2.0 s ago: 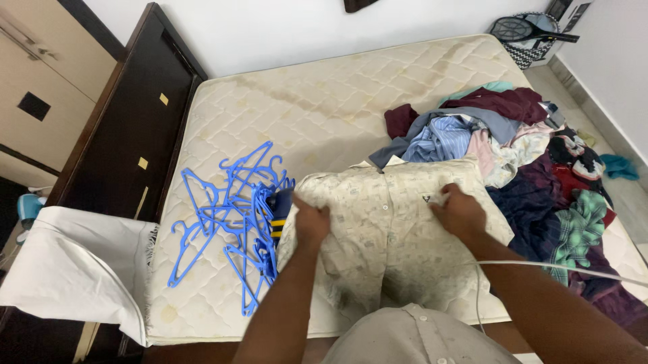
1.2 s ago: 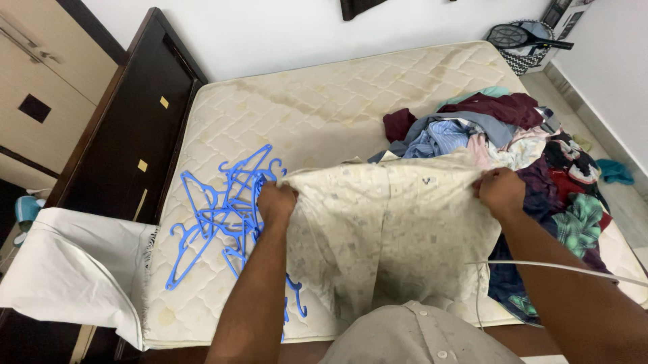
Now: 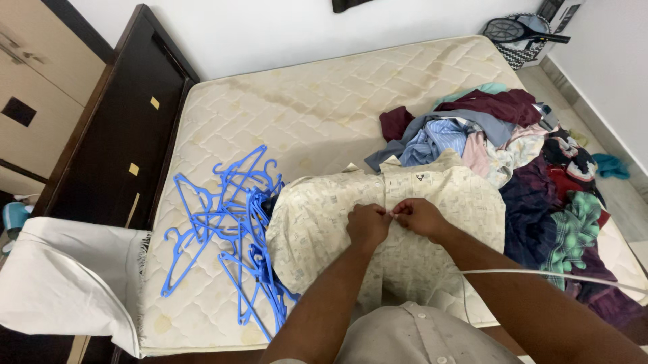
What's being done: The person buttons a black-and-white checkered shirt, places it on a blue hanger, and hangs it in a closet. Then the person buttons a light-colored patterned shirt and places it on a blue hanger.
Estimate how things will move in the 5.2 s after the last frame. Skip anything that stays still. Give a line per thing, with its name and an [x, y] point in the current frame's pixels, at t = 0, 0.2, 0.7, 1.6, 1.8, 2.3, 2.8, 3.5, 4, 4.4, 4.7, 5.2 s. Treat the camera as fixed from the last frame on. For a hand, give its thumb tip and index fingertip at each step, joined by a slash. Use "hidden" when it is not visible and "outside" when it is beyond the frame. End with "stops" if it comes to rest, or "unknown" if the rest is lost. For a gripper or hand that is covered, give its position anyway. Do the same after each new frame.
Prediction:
left hand: [390, 215]/[384, 215] [388, 214]/[383, 217] [388, 212]/[381, 217] [385, 210]/[384, 218] [385, 213]/[384, 220] [371, 223]/[364, 215] [315, 216]/[288, 206] [293, 195]/[298, 201] [303, 191]/[286, 185] [374, 212]/[370, 211] [386, 216]/[382, 212] [385, 214]/[385, 218]
right hand: [396, 219]/[394, 215] [394, 220]/[393, 217] [390, 220]/[393, 223] [389, 218]/[390, 219] [388, 221]/[388, 220] [397, 221]/[404, 223] [450, 205]/[472, 195] [481, 177]/[480, 182] [457, 180]/[479, 164] [404, 208]/[405, 206] [394, 218]/[392, 216] [394, 221]/[393, 221]

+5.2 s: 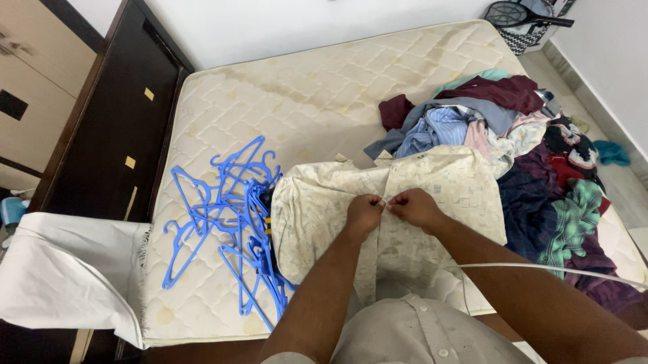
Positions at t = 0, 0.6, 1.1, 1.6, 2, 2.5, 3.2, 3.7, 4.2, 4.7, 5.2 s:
cream patterned shirt: [392, 229] [391, 229] [391, 227] [392, 224] [392, 224] [390, 213] [389, 219] [390, 225] stops
left hand: [384, 202]/[383, 206] [384, 204]/[384, 207] [375, 204]/[374, 197] [321, 209]/[307, 204] [315, 227]/[300, 225] [288, 185]/[279, 184] [348, 201]/[344, 200] [379, 209]/[376, 211] stops
right hand: [392, 209]/[391, 209] [388, 205]/[390, 212] [395, 210]/[397, 201] [452, 188]/[464, 183] [472, 193]/[490, 208] [493, 142]/[494, 147] [395, 211]/[393, 207] [392, 213]/[390, 211] [385, 213]/[388, 213] stops

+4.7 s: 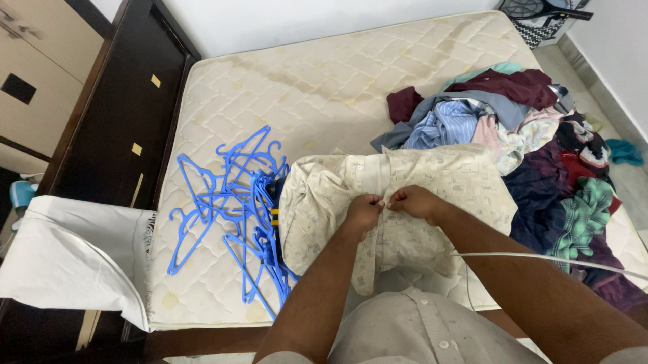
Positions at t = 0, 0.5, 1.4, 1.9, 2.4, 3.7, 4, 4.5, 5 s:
left hand: [382, 202]/[384, 205] [383, 203]/[384, 205] [325, 203]/[293, 191] [291, 174]/[289, 174] [330, 180]/[313, 176] [384, 207]/[384, 211] stops
right hand: [389, 207]/[392, 209] [388, 203]/[390, 207] [468, 185]/[514, 175] [499, 153]/[499, 163] [448, 174]/[462, 167] [392, 211]/[395, 214] [390, 209]/[397, 216] [388, 209]/[392, 213] [391, 215]/[391, 215]

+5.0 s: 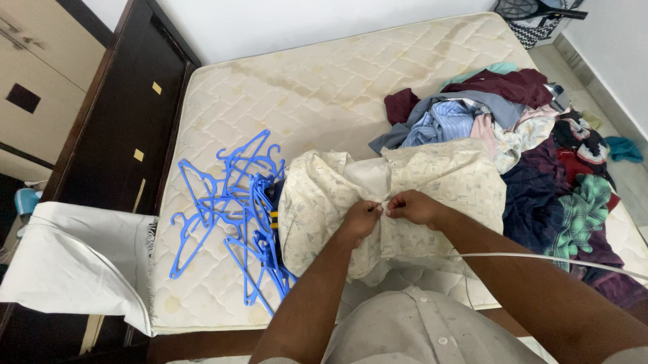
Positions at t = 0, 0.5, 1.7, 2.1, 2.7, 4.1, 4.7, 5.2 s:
cream patterned shirt: [395, 222] [394, 223] [395, 222] [393, 218] [392, 214] [427, 205] [423, 213] [419, 211]
left hand: [380, 208]/[383, 214] [382, 207]/[384, 214] [388, 222]/[376, 200] [378, 222]/[379, 199] [352, 245]/[349, 246] [289, 170]/[294, 179] [360, 212]/[344, 196] [322, 197]/[321, 195]
right hand: [389, 215]/[389, 216] [389, 209]/[390, 214] [389, 209]/[397, 201] [411, 203]/[404, 189] [487, 200]/[492, 198] [541, 115]/[535, 126] [485, 161]/[485, 158] [490, 149]/[487, 151]

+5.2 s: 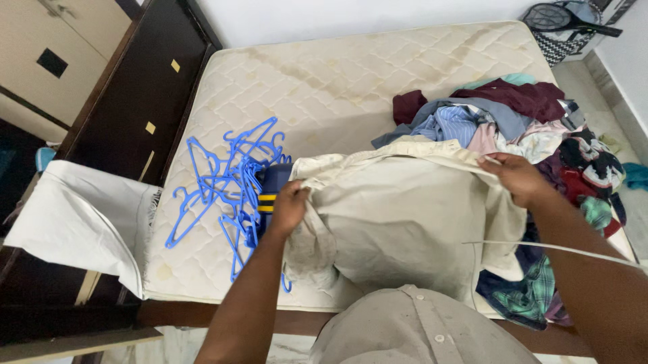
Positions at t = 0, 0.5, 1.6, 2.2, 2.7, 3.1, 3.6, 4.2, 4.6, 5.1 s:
cream patterned shirt: [400, 215] [394, 226] [380, 219] [373, 222] [373, 226] [362, 221] stops
blue plastic hanger: hidden hidden hidden hidden hidden hidden [244, 247] [247, 244] [246, 241] [246, 233]
left hand: [307, 190]/[307, 189] [260, 179]/[272, 175] [297, 165]/[299, 146] [327, 203]/[312, 170] [324, 192]/[306, 162] [314, 196]/[301, 169] [242, 205]/[235, 202] [247, 216]/[241, 218] [239, 208]/[233, 211] [241, 200]/[240, 203]
right hand: [480, 161]/[479, 163] [559, 171]/[537, 170] [475, 162]/[495, 145] [421, 187]/[428, 160] [402, 185]/[417, 158] [352, 208]/[356, 176] [341, 204]/[349, 162] stops

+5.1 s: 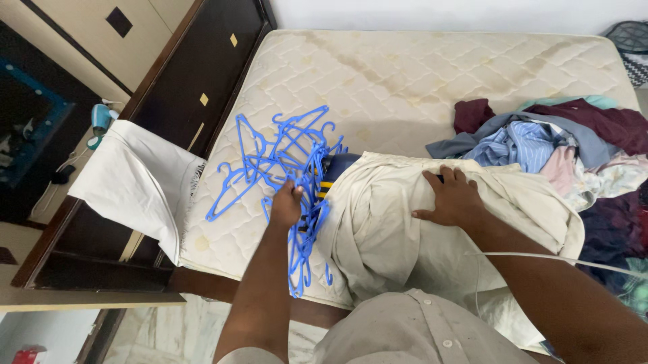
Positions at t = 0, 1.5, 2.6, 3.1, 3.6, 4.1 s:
blue plastic hanger: [305, 222] [300, 215] [373, 118] [451, 180] [478, 178] [458, 237]
left hand: [302, 188]/[299, 191] [267, 191]/[265, 187] [326, 166]/[336, 156] [381, 194]/[387, 189] [377, 200]/[387, 180] [365, 170]/[375, 170]
right hand: [413, 216]/[427, 171] [417, 216]/[431, 171] [446, 172]/[445, 165] [464, 205]/[469, 177] [512, 201]/[500, 189] [474, 222]/[474, 225]

